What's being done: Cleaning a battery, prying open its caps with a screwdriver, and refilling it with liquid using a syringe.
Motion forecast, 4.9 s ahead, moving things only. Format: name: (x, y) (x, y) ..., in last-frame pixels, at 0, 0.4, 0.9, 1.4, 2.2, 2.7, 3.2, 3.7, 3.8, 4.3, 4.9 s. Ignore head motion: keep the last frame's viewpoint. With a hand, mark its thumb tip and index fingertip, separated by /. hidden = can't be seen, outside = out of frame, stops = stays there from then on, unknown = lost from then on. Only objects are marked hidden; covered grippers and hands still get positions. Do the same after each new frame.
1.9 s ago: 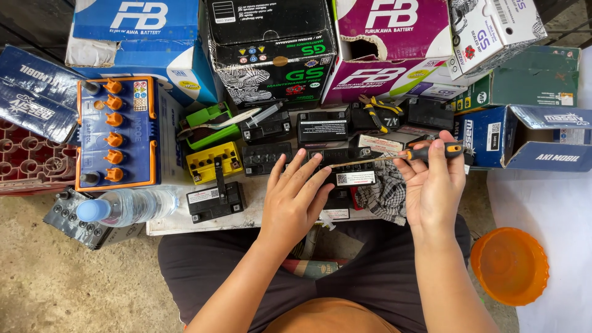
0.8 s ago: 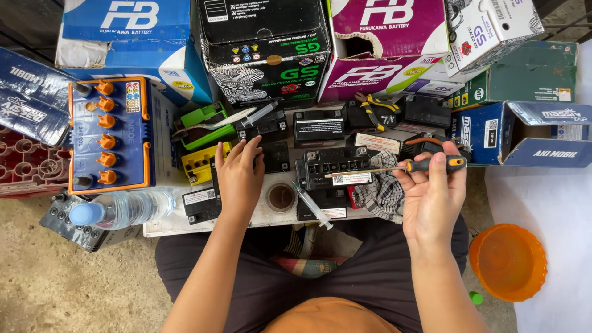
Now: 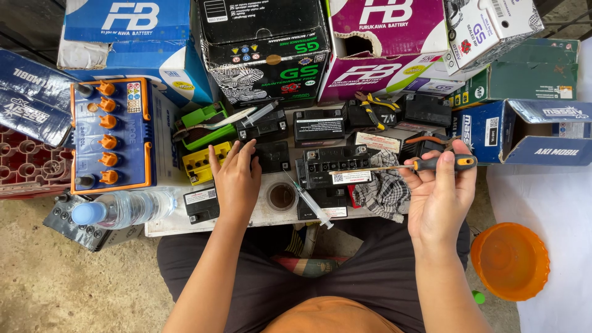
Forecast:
screwdriver with black and orange handle: (413, 166) (417, 165) (420, 164) (428, 162) (418, 141) (409, 151) (409, 155) (403, 155) (403, 155) (410, 162) (409, 162)
left hand: (254, 157)/(254, 140) (254, 154)/(254, 142) (236, 155)/(239, 134) (312, 177)/(306, 153) (328, 186)/(331, 165) (328, 182)/(334, 164) (330, 173)/(331, 166) (312, 171)/(316, 167) (295, 164)/(298, 154) (257, 159)/(263, 144) (259, 160)/(265, 143)
right hand: (454, 156)/(459, 145) (457, 157)/(462, 144) (460, 156)/(467, 143) (457, 157)/(484, 138) (445, 128)/(470, 101) (444, 140)/(447, 131) (444, 143)/(445, 135) (439, 143)/(440, 133) (439, 143)/(439, 134) (448, 151)/(450, 140) (447, 151)/(449, 140)

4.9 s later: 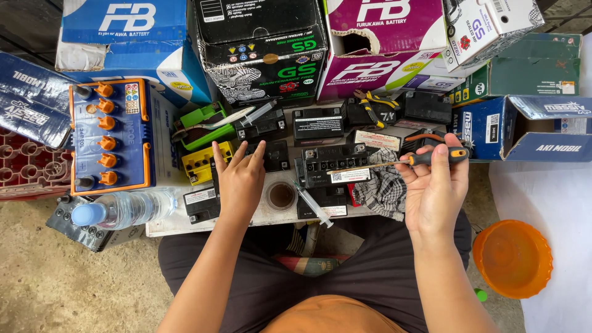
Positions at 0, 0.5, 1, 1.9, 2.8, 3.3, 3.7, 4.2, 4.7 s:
screwdriver with black and orange handle: (410, 160) (410, 159) (410, 160) (409, 159) (432, 157) (420, 146) (427, 135) (419, 144) (414, 148)
left hand: (259, 159)/(264, 143) (250, 151)/(260, 139) (254, 146)/(259, 139) (252, 151)/(261, 138) (336, 185)/(327, 151) (335, 184)/(340, 164) (335, 185)/(338, 164) (338, 182)/(343, 163) (340, 183)/(343, 163)
right hand: (447, 149)/(450, 138) (447, 147)/(449, 138) (447, 148)/(449, 138) (447, 147)/(449, 136) (459, 149)/(491, 131) (438, 135)/(483, 96) (456, 117)/(483, 90) (455, 130)/(459, 119) (451, 135)/(454, 128)

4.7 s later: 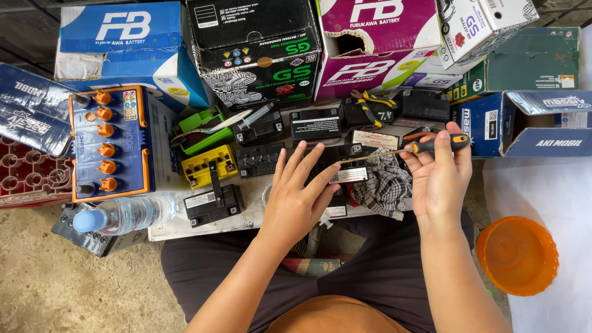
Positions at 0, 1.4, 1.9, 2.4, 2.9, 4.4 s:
screwdriver with black and orange handle: (413, 148) (410, 156) (410, 157) (411, 157) (421, 155) (434, 160)
left hand: (338, 184)/(341, 164) (253, 162)/(254, 147) (252, 163)/(254, 149) (251, 164)/(252, 147) (299, 169)/(287, 144) (347, 186)/(340, 152)
right hand: (449, 134)/(451, 127) (446, 141)/(448, 132) (446, 141)/(449, 132) (446, 142)/(450, 133) (457, 144)/(465, 129) (459, 154)/(496, 134)

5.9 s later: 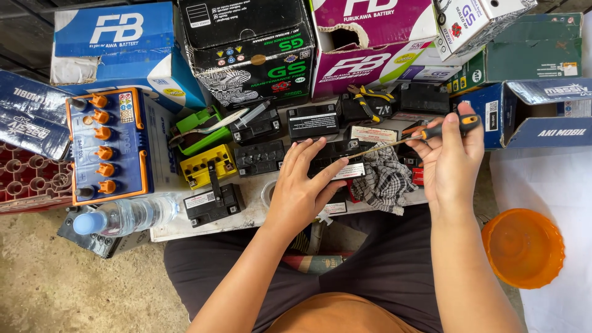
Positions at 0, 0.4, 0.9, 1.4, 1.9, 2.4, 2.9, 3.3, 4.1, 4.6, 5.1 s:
screwdriver with black and orange handle: (422, 135) (420, 140) (417, 143) (420, 144) (427, 144) (450, 147) (437, 133) (443, 118) (457, 139) (452, 143) (453, 150)
left hand: (343, 182)/(342, 158) (346, 180)/(348, 155) (337, 168)/(340, 158) (336, 166)/(338, 153) (334, 169)/(335, 152) (336, 168)/(343, 150) (337, 180)/(357, 156) (337, 174)/(356, 155) (339, 173)/(356, 154) (337, 176)/(357, 158) (334, 177)/(357, 159)
right hand: (455, 119)/(462, 102) (456, 124)/(458, 117) (455, 127)/(457, 119) (461, 131)/(465, 123) (464, 132)/(475, 119) (482, 134)/(526, 110) (450, 118)/(505, 79) (470, 92)/(508, 62) (492, 127)/(525, 107) (481, 125)/(531, 101) (482, 132)/(523, 120)

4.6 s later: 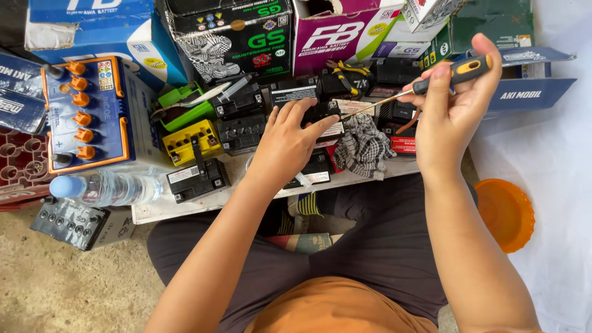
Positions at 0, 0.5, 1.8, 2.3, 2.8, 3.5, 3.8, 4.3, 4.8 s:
screwdriver with black and orange handle: (416, 89) (418, 96) hidden hidden (436, 138) (411, 160) (395, 167) (404, 143) (403, 142)
left hand: (316, 136)/(333, 116) (313, 139)/(333, 118) (313, 127)/(335, 103) (313, 131)/(336, 111) (322, 144)/(331, 118) (310, 143)/(331, 123) (310, 141)/(333, 121) stops
right hand: (439, 68)/(479, 40) (441, 76)/(474, 58) unknown

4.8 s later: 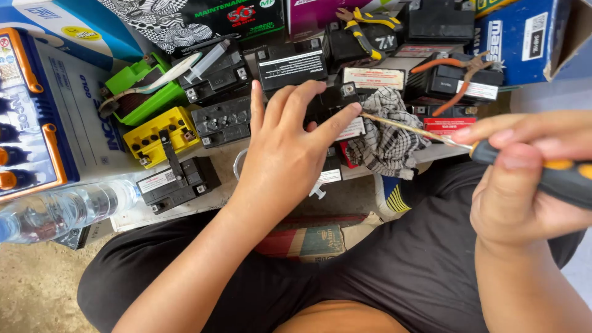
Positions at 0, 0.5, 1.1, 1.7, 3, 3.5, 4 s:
screwdriver with black and orange handle: (479, 152) (497, 123) (484, 177) (457, 195) (448, 199) (467, 184) (473, 166)
left hand: (314, 131)/(351, 102) (318, 134)/(353, 105) (319, 136)/(352, 106) (327, 143)/(350, 105) (329, 137)/(349, 107) (329, 136)/(353, 112) (325, 137)/(352, 112)
right hand: (520, 148)/(543, 145) (523, 108)/(507, 104) (470, 171)/(468, 169) (428, 175)/(441, 173) (479, 205)/(466, 197) (510, 182)/(486, 179) (514, 159)/(488, 160)

